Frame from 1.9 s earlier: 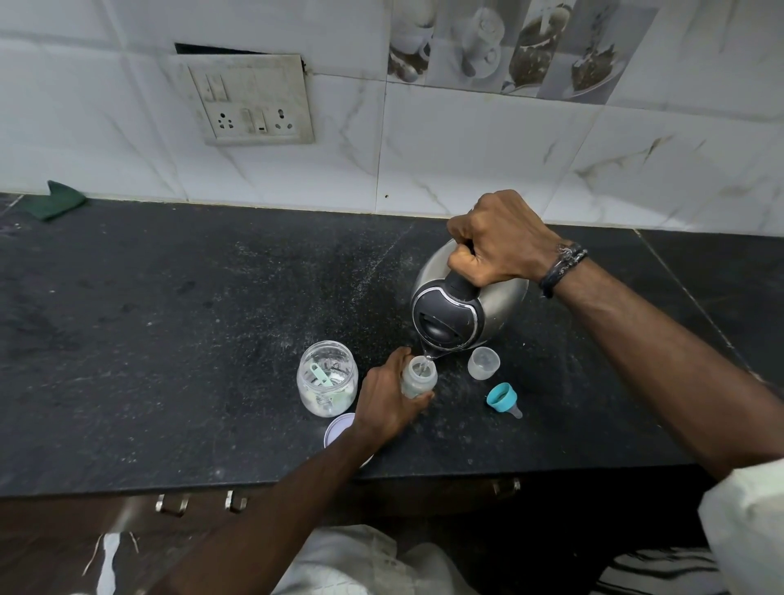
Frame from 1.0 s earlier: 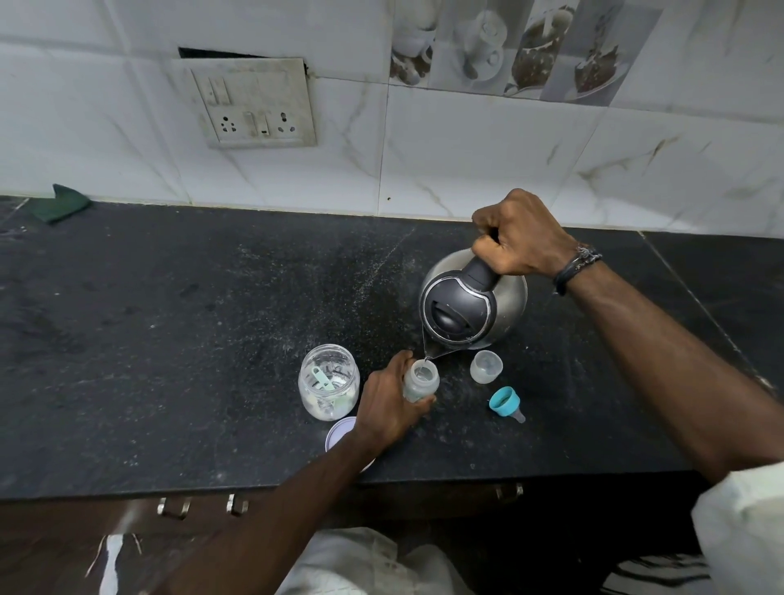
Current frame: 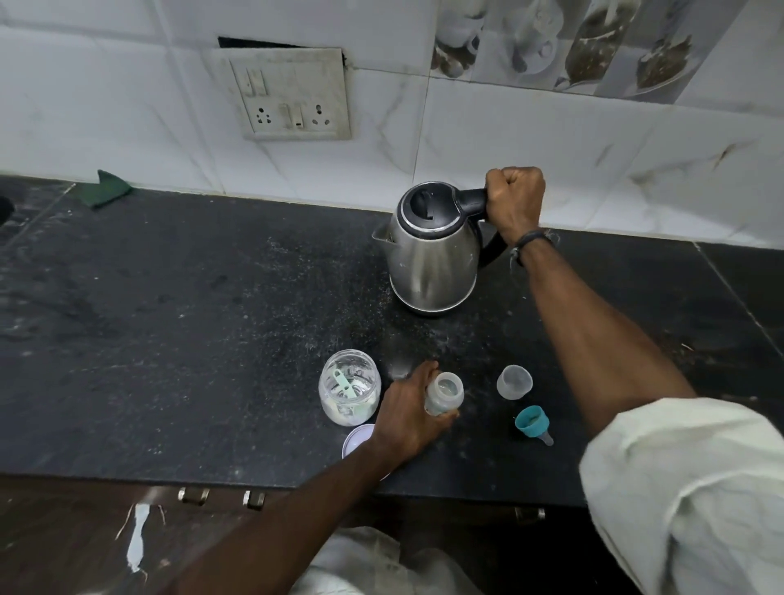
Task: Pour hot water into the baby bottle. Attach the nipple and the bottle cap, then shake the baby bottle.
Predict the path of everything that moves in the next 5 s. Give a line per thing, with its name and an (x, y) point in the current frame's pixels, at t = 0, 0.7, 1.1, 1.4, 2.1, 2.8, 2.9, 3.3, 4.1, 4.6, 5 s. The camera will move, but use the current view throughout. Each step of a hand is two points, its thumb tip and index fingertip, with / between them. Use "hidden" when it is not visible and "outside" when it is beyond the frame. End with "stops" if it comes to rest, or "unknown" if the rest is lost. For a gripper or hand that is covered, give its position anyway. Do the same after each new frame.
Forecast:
steel electric kettle: (434, 250) (395, 239) stops
nipple with turquoise ring: (533, 423) (533, 423) (533, 423) (533, 423) (533, 423) (526, 416) (519, 408) (462, 381) (446, 376) (446, 385) (446, 383)
right hand: (489, 182)/(503, 202) (458, 190)/(455, 208) (473, 180)/(456, 208) (536, 177)/(507, 189) (527, 346)/(537, 351) (505, 430)/(529, 410) (501, 421)/(522, 400) (454, 402)/(462, 363) (427, 373)/(466, 378) (443, 404)/(449, 379) (436, 402)/(452, 372)

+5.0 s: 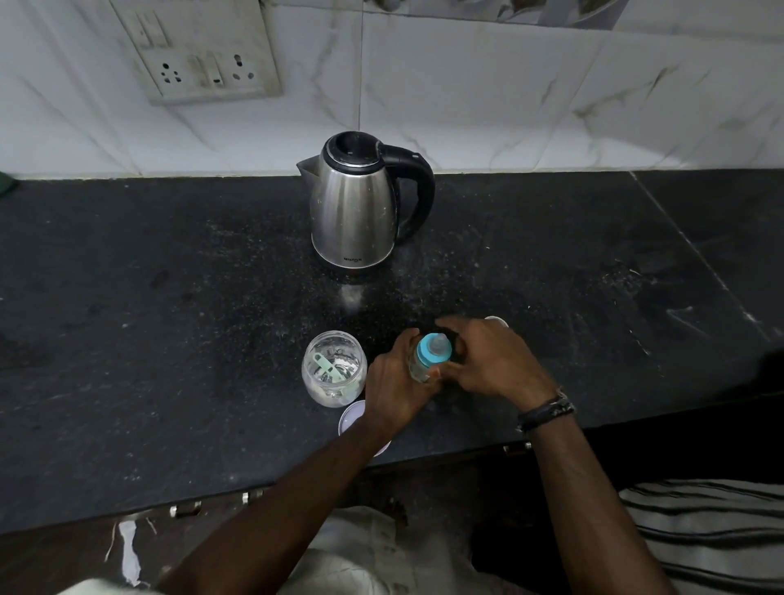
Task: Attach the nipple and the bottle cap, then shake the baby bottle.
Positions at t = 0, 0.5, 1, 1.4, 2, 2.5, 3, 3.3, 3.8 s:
clear plastic bottle cap: (496, 324) (496, 324) (496, 324) (496, 324) (491, 332) (477, 308) (441, 343) (438, 348) (436, 348)
right hand: (427, 368)/(437, 336) (417, 353)/(453, 352) (413, 338)/(450, 355) (415, 333)/(461, 362) (468, 340)/(505, 325) (462, 318)/(487, 286) (439, 360)/(433, 319) (436, 363)/(426, 323) (437, 367)/(426, 325)

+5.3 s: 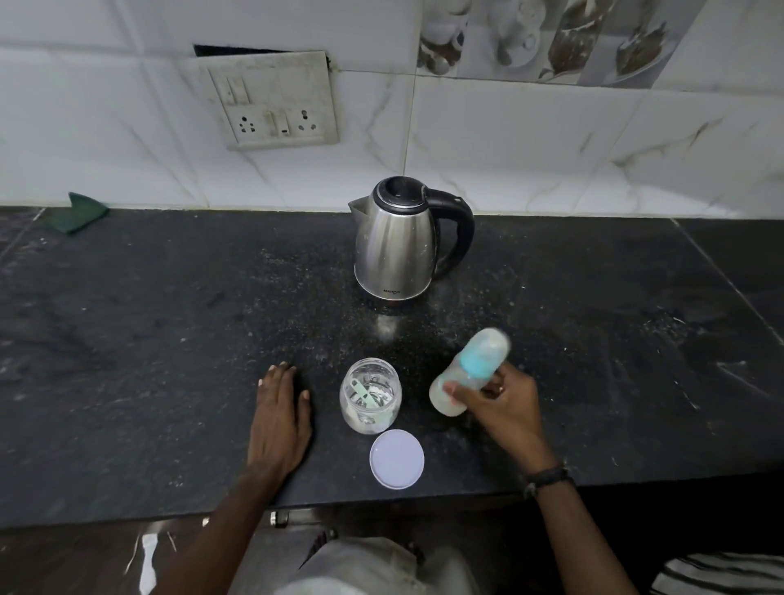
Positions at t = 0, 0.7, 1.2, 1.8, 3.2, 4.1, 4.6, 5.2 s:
clear baby bottle: (458, 386) (459, 375) (490, 365) (500, 364) (491, 364) (483, 355) (493, 357) (484, 358)
nipple with turquoise ring: (478, 362) (473, 333) (500, 329) (503, 320) stops
clear plastic bottle cap: (488, 347) (479, 316) (504, 311) (504, 303) (503, 301) (512, 296) (508, 298) (505, 298)
right hand: (444, 396)/(462, 368) (442, 359)/(462, 343) (467, 358)/(492, 349) (476, 355)/(502, 350) (473, 357)/(488, 336) (471, 354)/(484, 330) (478, 352)/(493, 326) (477, 339)/(488, 326)

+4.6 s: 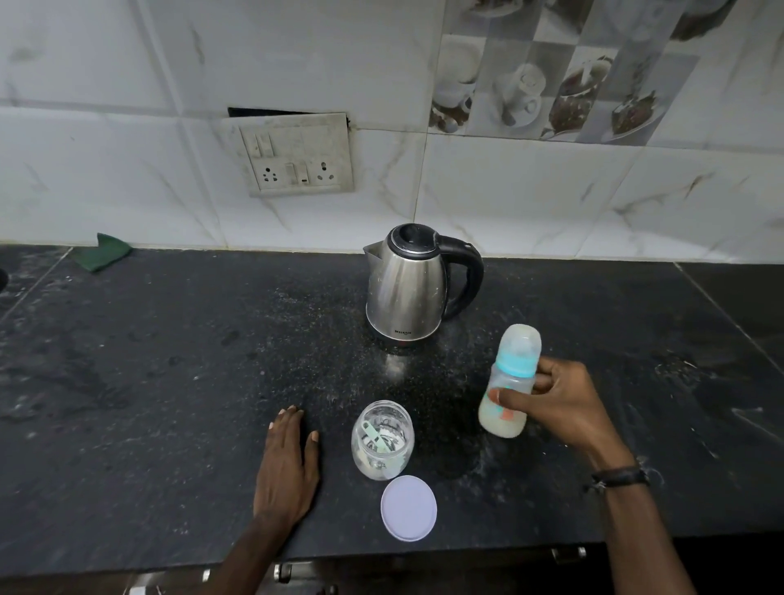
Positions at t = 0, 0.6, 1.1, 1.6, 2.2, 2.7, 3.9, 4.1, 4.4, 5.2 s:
clear baby bottle: (507, 402) (499, 403) (494, 400) (497, 396) (497, 391) (485, 399) (490, 394) (489, 395) (500, 390) (504, 401)
clear plastic bottle cap: (521, 343) (518, 343) (525, 340) (534, 340) (538, 338) (519, 342) (520, 336) (520, 336) (538, 336) (523, 340)
right hand: (493, 397)/(507, 371) (492, 384)/(501, 370) (494, 378)/(498, 367) (498, 377)/(502, 369) (501, 372)/(505, 363) (489, 371)/(494, 365) (489, 373)/(496, 359) (490, 369)/(497, 357) (500, 367)/(507, 360) (496, 383)/(503, 368)

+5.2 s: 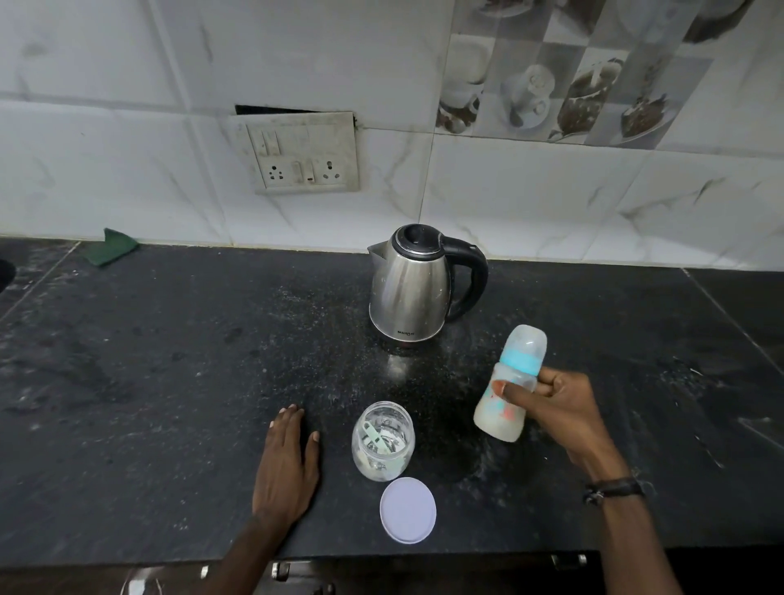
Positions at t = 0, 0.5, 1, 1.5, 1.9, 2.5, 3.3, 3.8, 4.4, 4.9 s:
nipple with turquoise ring: (521, 359) (535, 354) (534, 357) (534, 357) (529, 361) (522, 361) (505, 367) (525, 360) stops
clear plastic bottle cap: (527, 343) (542, 336) (543, 341) (541, 340) (535, 345) (532, 344) (509, 350) (529, 343) stops
right hand: (498, 386)/(506, 371) (507, 383)/(515, 367) (503, 379)/(518, 364) (504, 383)/(519, 365) (502, 388)/(514, 370) (499, 391)/(508, 371) (483, 379)/(503, 381) (497, 383)/(516, 377) (496, 388)/(507, 373) (490, 385)/(506, 373)

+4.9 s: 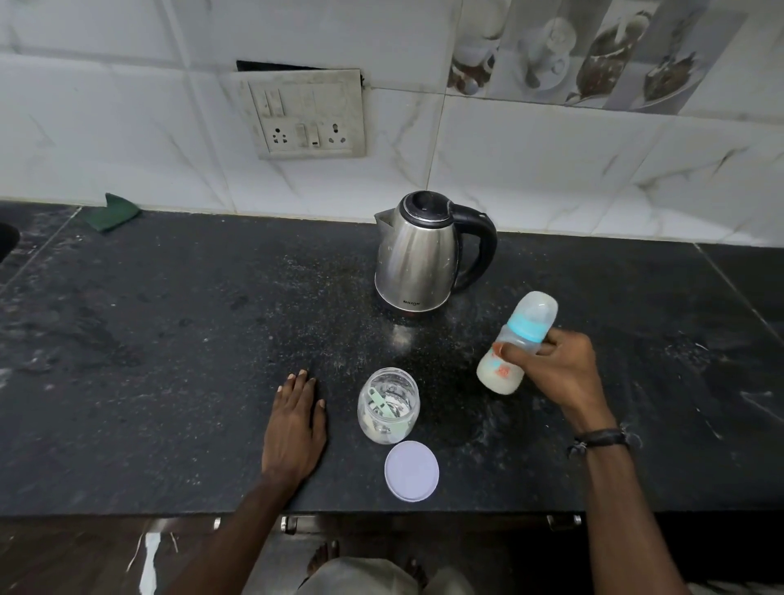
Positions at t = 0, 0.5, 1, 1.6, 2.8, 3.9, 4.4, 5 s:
clear baby bottle: (507, 363) (512, 372) (508, 369) (519, 387) (514, 380) (497, 380) (498, 370) (516, 375)
nipple with turquoise ring: (528, 326) (523, 332) (525, 330) (524, 344) (523, 338) (515, 338) (519, 333) (526, 334)
clear plastic bottle cap: (535, 309) (528, 313) (533, 313) (526, 327) (527, 321) (522, 320) (528, 316) (529, 316)
right hand: (496, 353)/(512, 341) (502, 361)/(514, 341) (501, 361)/(512, 341) (501, 366)/(522, 365) (498, 362)/(517, 356) (493, 375)/(500, 350) (491, 366)/(503, 348) (498, 361)/(513, 345)

